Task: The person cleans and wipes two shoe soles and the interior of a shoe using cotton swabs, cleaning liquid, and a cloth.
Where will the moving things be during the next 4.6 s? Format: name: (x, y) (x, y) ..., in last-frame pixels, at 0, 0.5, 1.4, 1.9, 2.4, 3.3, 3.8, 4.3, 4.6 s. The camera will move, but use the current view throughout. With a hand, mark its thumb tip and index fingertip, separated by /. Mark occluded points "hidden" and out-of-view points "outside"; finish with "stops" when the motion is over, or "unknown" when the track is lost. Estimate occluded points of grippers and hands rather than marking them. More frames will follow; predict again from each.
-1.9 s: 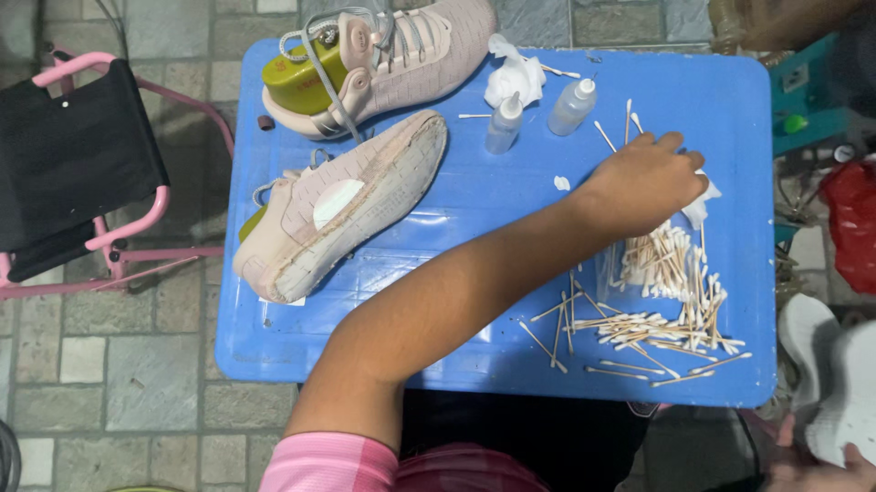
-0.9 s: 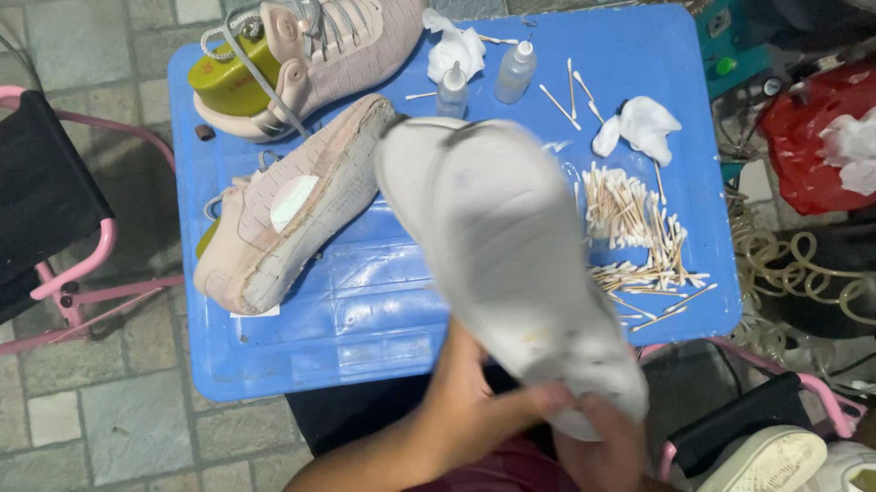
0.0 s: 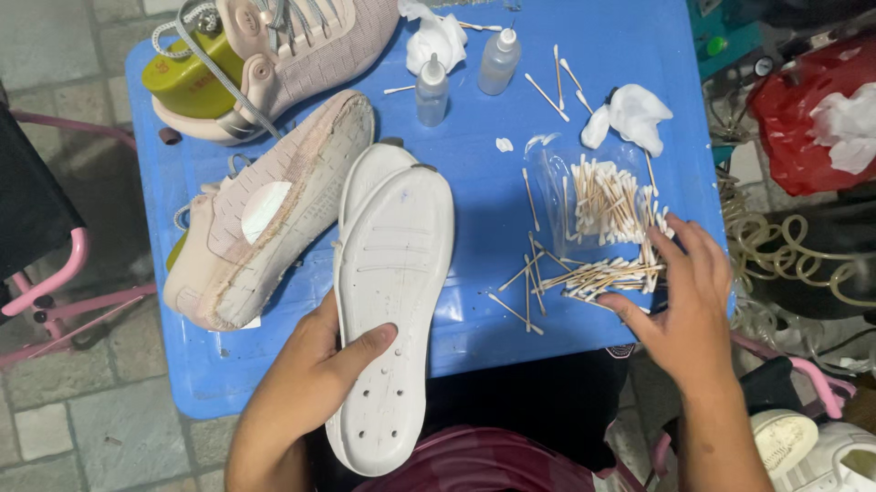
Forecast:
white shoe sole: (365, 175) (376, 177) (372, 179) (378, 180) (387, 182) (380, 180) (379, 181) (403, 172) (403, 168)
large bunch of used cotton swabs: (616, 276) (614, 280) (706, 256) (770, 261) hidden hidden hidden hidden hidden
small bunch of used cotton swabs: (530, 283) (530, 283) (530, 283) (530, 283) (530, 283) (530, 283) (582, 260) (594, 276) (594, 267)
left hand: (388, 330)/(383, 280) (379, 304)/(374, 271) (373, 312)/(372, 274) (377, 312)/(374, 274) (386, 312)/(381, 276) (377, 312)/(377, 274) (375, 311)/(373, 273) (386, 296)/(373, 248) (362, 314)/(325, 251)
right hand: (597, 308)/(656, 232) (584, 326)/(637, 256) (695, 277)/(718, 273) (754, 279)/(761, 288) (709, 204)/(721, 210) (631, 292)/(708, 235) (561, 270)/(623, 222) (561, 301)/(618, 236) (598, 280)/(610, 262)

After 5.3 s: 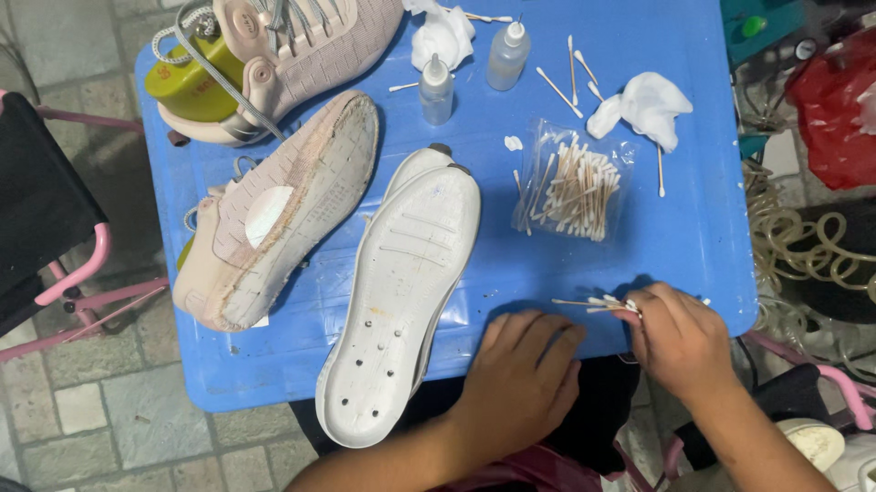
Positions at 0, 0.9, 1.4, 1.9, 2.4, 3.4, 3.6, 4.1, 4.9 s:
stray used cotton swab: hidden (669, 321) (721, 324) (826, 303) hidden hidden hidden hidden hidden
clear bag of cotton swabs: (574, 186) (574, 186) (574, 186) (574, 186) (566, 190) (570, 211) stops
left hand: (578, 375)/(584, 334) (609, 340)/(617, 297) (687, 340)/(688, 332) (619, 339)/(609, 308) (530, 275)/(531, 226) (610, 326)/(624, 290) (631, 315)/(638, 297) (593, 334)/(605, 341) (550, 433)/(551, 361)
right hand: (631, 304)/(645, 301) (759, 215)/(748, 215) (779, 340)/(767, 322) (873, 309)/(844, 298) (798, 232)/(812, 222) (875, 296)/(863, 290) (818, 267)/(835, 255) (629, 365)/(662, 348) (656, 296)/(672, 285)

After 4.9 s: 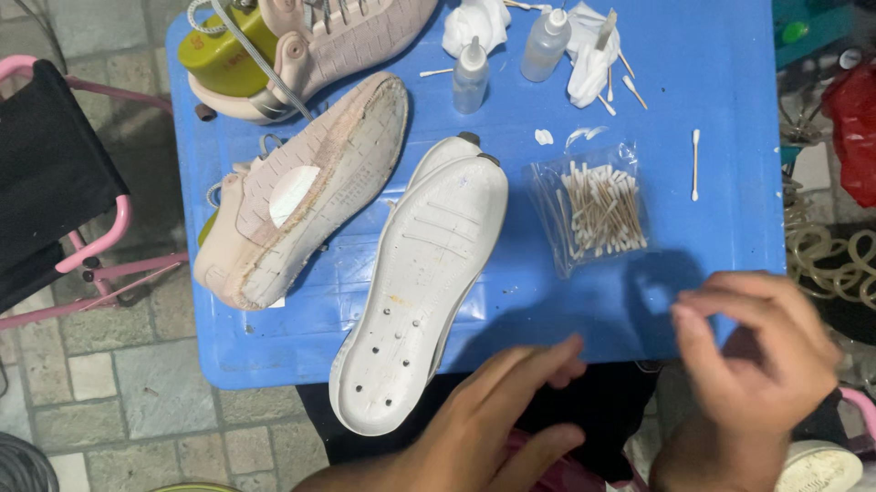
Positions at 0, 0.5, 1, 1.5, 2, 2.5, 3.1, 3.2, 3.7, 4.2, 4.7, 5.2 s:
white shoe sole with yellow stain: (419, 292) (429, 291) (447, 281) (505, 294) (503, 291) (428, 341) (374, 324) (373, 321) (401, 303) (390, 317) stops
white shoe sole: (439, 156) (433, 158) (418, 168) (460, 185) (507, 288) stops
clear bag of cotton swabs: (594, 208) (594, 208) (599, 198) (625, 197) (625, 197) (625, 197) (625, 197) (625, 197) (633, 177) (632, 178) stops
left hand: (558, 432)/(563, 359) (441, 356)/(379, 265) (403, 327)/(383, 262) (448, 279)/(442, 232) (445, 246)/(441, 240) (312, 408)/(293, 358) (350, 340)/(343, 317) (347, 336)/(336, 311) (377, 305)/(358, 284) (487, 261)/(456, 242) (487, 206)/(486, 192) (486, 213)/(489, 199)
right hand: (673, 299)/(691, 289) (695, 252)/(713, 221) (592, 229)/(605, 201) (584, 251)/(588, 232) (532, 276)/(550, 221) (465, 334)/(459, 286) (509, 281)/(516, 217) (521, 279)/(523, 224) (602, 221)/(603, 204) (611, 214)/(616, 196) (606, 218)/(614, 216) (659, 196)/(664, 189)

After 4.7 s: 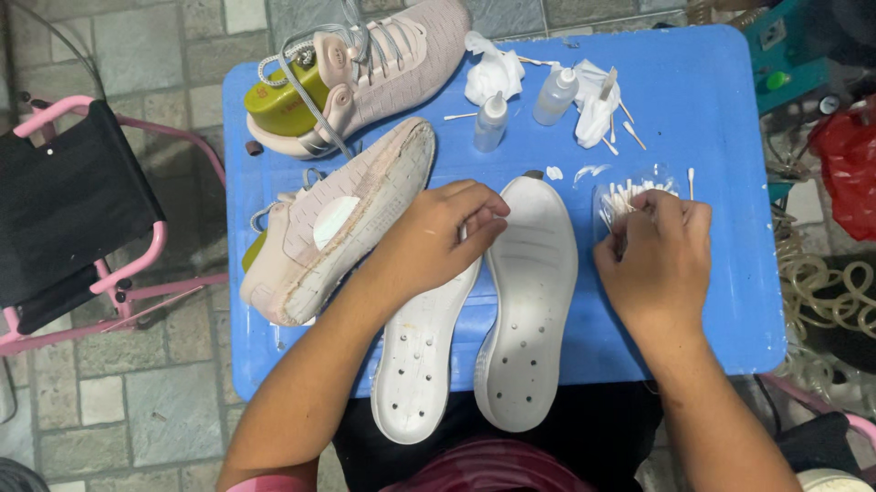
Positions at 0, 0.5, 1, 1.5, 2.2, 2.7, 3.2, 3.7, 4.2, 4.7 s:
fresh cotton swab: hidden (667, 205) (506, 190) (448, 166) (448, 163) (453, 166) (452, 166) (449, 164) (481, 182) (471, 199)
small clear squeeze bottle: (490, 123) (490, 123) (490, 123) (490, 123) (526, 160) (526, 164) (524, 161) (521, 144) (509, 128) (508, 131)
left hand: (503, 228)/(502, 214) (503, 234)/(505, 221) (493, 227)/(493, 197) (447, 193)/(444, 185) (448, 187)/(442, 175) (452, 190)/(445, 177) (449, 189)/(444, 177) (444, 186)/(444, 180) (469, 206)/(473, 199) (477, 214)/(479, 209)
right hand: (611, 241)/(619, 238) (660, 221)/(664, 215) (519, 202)/(531, 154) (474, 146)/(488, 104) (522, 180)/(528, 138) (516, 185)/(523, 142) (514, 181)/(522, 137) (513, 168)/(521, 126) (505, 153)/(516, 115) (536, 157)/(544, 146)

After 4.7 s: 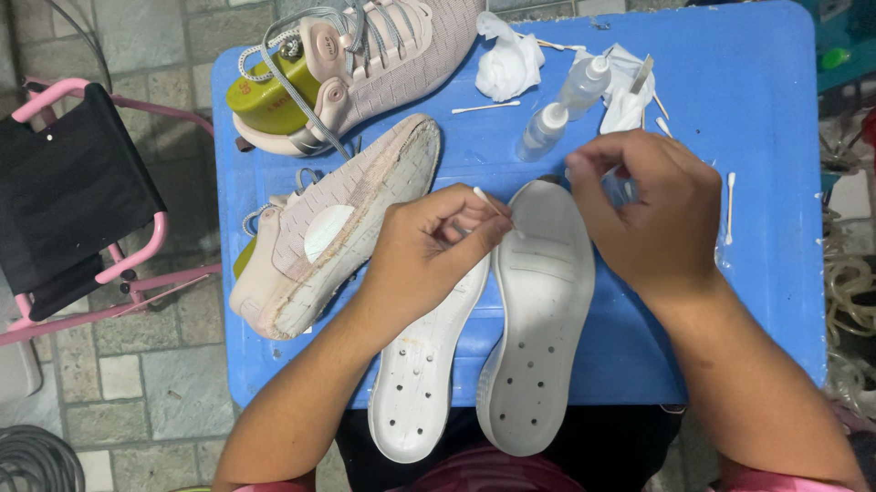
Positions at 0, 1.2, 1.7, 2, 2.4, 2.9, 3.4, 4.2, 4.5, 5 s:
fresh cotton swab: (497, 212) (578, 262) (536, 254) (552, 254) (549, 253) (565, 258) (568, 256) (534, 250) (552, 255) (564, 254)
left hand: (502, 229)/(505, 223) (513, 332)/(522, 203) (510, 331)/(522, 203) (512, 329)/(523, 201) (517, 328)/(527, 201) (515, 328)/(523, 201) (513, 327)/(526, 199) stops
right hand: (573, 165)/(583, 153) (580, 276)/(569, 265) (562, 273)/(549, 254) (571, 271)/(560, 258) (564, 269)/(559, 261) (567, 273)/(574, 271) (578, 269)/(583, 268) (551, 265)/(549, 258) (566, 264)/(560, 257) (574, 269)/(583, 269)

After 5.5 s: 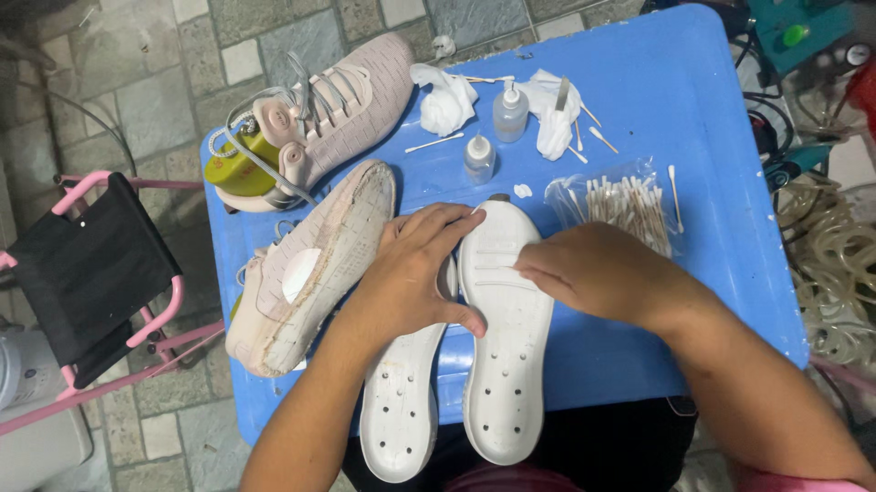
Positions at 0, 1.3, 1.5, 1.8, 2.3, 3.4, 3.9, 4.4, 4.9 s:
fresh cotton swab: (516, 268) (529, 270) (542, 270) (538, 269) (515, 266) (490, 264) (504, 264) (496, 265) (491, 263)
right hand: (530, 278)/(532, 274) (542, 284)/(549, 277) (554, 284)/(551, 275) (544, 283)/(542, 274) (533, 281)/(529, 272) (504, 277)/(516, 269) (513, 271)/(517, 263) (509, 275)/(508, 265) (506, 275)/(508, 268)

